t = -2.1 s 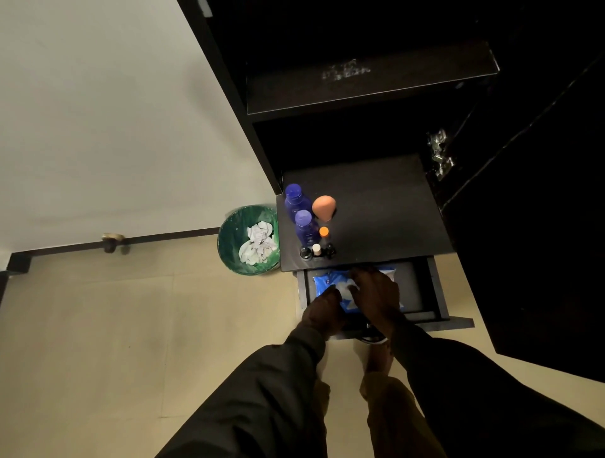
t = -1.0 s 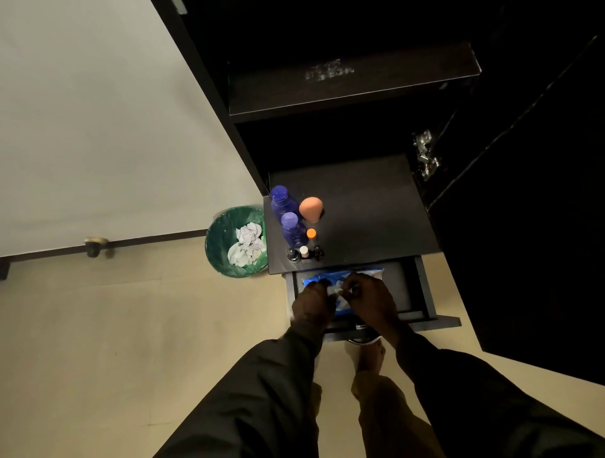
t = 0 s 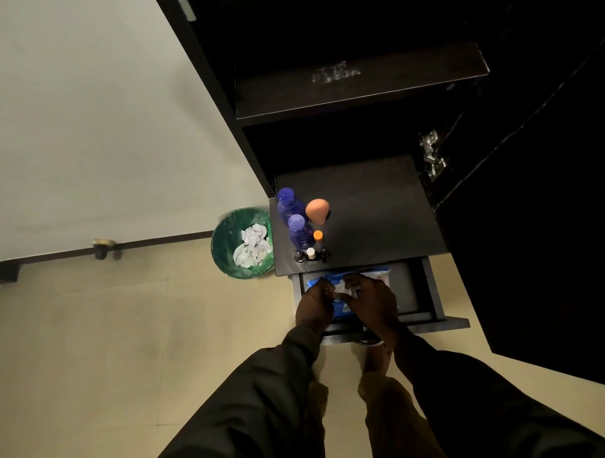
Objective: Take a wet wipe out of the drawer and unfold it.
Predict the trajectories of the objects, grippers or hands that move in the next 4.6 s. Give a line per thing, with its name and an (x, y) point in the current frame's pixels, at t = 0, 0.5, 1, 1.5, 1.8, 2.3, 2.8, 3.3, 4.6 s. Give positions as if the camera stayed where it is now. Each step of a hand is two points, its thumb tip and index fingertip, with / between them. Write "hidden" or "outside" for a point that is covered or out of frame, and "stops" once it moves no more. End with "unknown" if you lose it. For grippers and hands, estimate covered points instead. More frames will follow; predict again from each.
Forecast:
white wet wipe: hidden (342, 288) (343, 291) (343, 292) (343, 294) (350, 287) (363, 279) (372, 289) (366, 299)
left hand: (330, 300)/(333, 291) (326, 295)/(325, 285) (335, 288)/(337, 285) (337, 296)/(341, 288) (333, 294)/(338, 293) (336, 291)/(338, 281) (345, 300)/(339, 288) (348, 286)/(355, 289) (349, 295)/(346, 286)
right hand: (336, 294)/(343, 281) (350, 293)/(349, 280) (346, 288)/(351, 287) (351, 295)/(347, 288) (344, 291)/(348, 292) (359, 286)/(358, 286) (381, 264)/(382, 263) (392, 278)/(388, 280) (367, 288)/(370, 282)

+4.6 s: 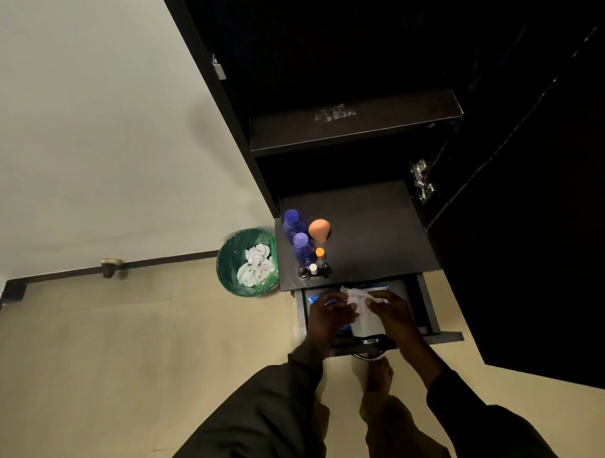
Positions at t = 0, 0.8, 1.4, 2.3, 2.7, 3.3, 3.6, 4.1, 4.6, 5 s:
white wet wipe: (365, 313) (363, 315) (356, 307) (367, 305) (370, 299) (372, 312) (376, 305) (374, 308) (387, 305) (388, 309)
left hand: (349, 308)/(346, 300) (344, 299)/(345, 293) (361, 302)/(359, 298) (359, 301)/(344, 291) (341, 300)/(344, 297) (322, 298)/(325, 301) (322, 300)/(323, 302) (329, 295)/(336, 291) (380, 308)/(368, 301) (371, 301)/(368, 296)
right hand: (366, 302)/(369, 296) (362, 308)/(362, 301) (353, 319)/(359, 301) (380, 297)/(379, 291) (387, 294)/(389, 290) (410, 294)/(411, 290) (417, 285)/(416, 282) (367, 298)/(386, 286) (381, 303)/(390, 291) (386, 302)/(390, 294)

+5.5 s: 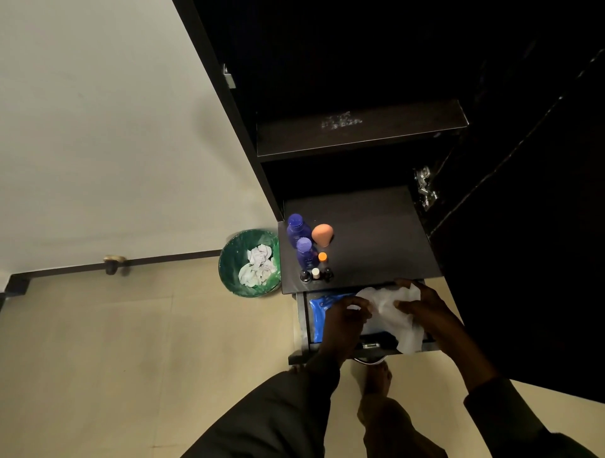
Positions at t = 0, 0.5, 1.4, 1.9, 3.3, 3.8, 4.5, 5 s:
white wet wipe: (390, 315) (391, 315) (395, 309) (396, 307) (364, 315) (369, 316) (370, 303) (374, 310)
left hand: (365, 312)/(370, 308) (359, 302)/(358, 298) (346, 298)/(350, 296) (336, 295)/(342, 296) (348, 314)/(350, 306) (366, 311)/(361, 305) (354, 310)/(353, 297) (336, 295)/(350, 297)
right hand: (393, 307)/(397, 283) (394, 297)/(401, 282) (407, 289)/(419, 279) (415, 284)/(424, 284) (372, 319)/(366, 309) (372, 308)/(375, 303) (377, 300)/(383, 289) (389, 303)/(380, 302)

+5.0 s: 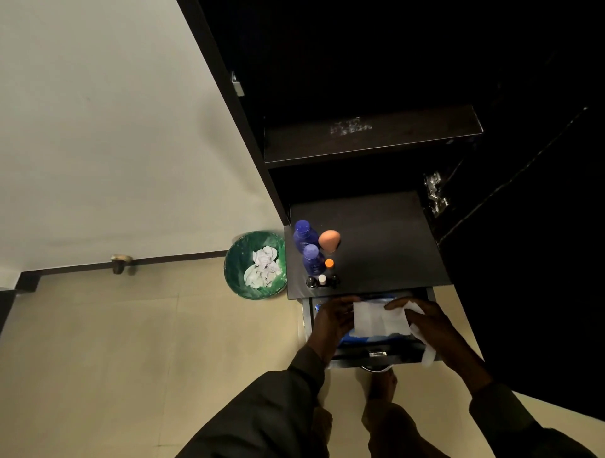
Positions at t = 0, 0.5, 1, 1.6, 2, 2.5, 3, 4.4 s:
white wet wipe: (381, 318) (376, 325) (380, 326) (387, 312) (359, 311) (352, 309) (355, 324) (398, 327)
blue wet wipe packet: (356, 322) (356, 322) (356, 322) (357, 319) (359, 319) (359, 318) (357, 314) (356, 309)
left hand: (342, 302)/(356, 305) (366, 320)/(362, 312) (355, 317)/(363, 318) (360, 343)/(350, 320) (359, 350)/(350, 324) (354, 350)/(347, 325) (357, 349)/(348, 328) (357, 336)/(355, 320)
right hand: (397, 312)/(388, 311) (384, 324)/(390, 315) (377, 327)/(383, 319) (381, 314)/(386, 307) (350, 315)/(346, 311) (353, 323)/(353, 310) (349, 327)/(351, 317) (395, 338)/(387, 322)

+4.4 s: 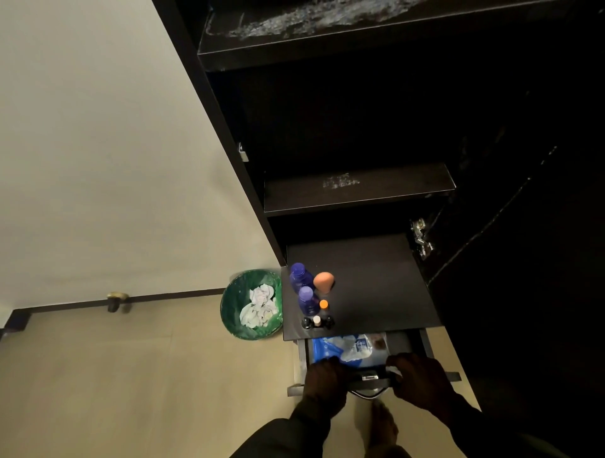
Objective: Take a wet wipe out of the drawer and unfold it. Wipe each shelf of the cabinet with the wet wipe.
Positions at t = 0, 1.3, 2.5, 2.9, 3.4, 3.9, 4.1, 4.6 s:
white wet wipe: (392, 370) (383, 334) (398, 277) (417, 188) hidden hidden hidden hidden
dark drawer with metal handle: (371, 364) (364, 338) (384, 393) hidden hidden hidden hidden hidden
left hand: (352, 379)/(349, 362) (360, 392)/(349, 369) (389, 253)/(393, 256) (382, 169)/(382, 167) unknown
right hand: (390, 382)/(382, 364) (387, 358)/(382, 340) (399, 266)/(382, 240) (416, 173)/(411, 132) unknown

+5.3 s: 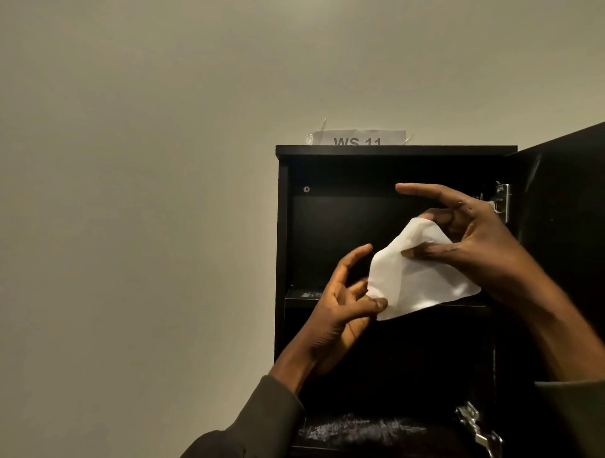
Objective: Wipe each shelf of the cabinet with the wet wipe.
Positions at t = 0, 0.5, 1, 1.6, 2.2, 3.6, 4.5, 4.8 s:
white wet wipe: (416, 272) (427, 274) (401, 303) (412, 347) (407, 277) (381, 288) (442, 267) (431, 291)
left hand: (385, 307)/(375, 251) (389, 280)/(396, 279) (365, 276)/(371, 276) (384, 284)/(378, 304) (376, 255)/(368, 256) (288, 248)/(283, 248) (295, 244)/(283, 244) (292, 245)/(283, 247)
right hand: (406, 249)/(404, 185) (423, 254)/(422, 195) (451, 300)/(432, 246) (409, 336)/(394, 317) (399, 266)/(398, 268) (383, 291)/(383, 287) (443, 275)/(446, 268) (429, 291)/(436, 292)

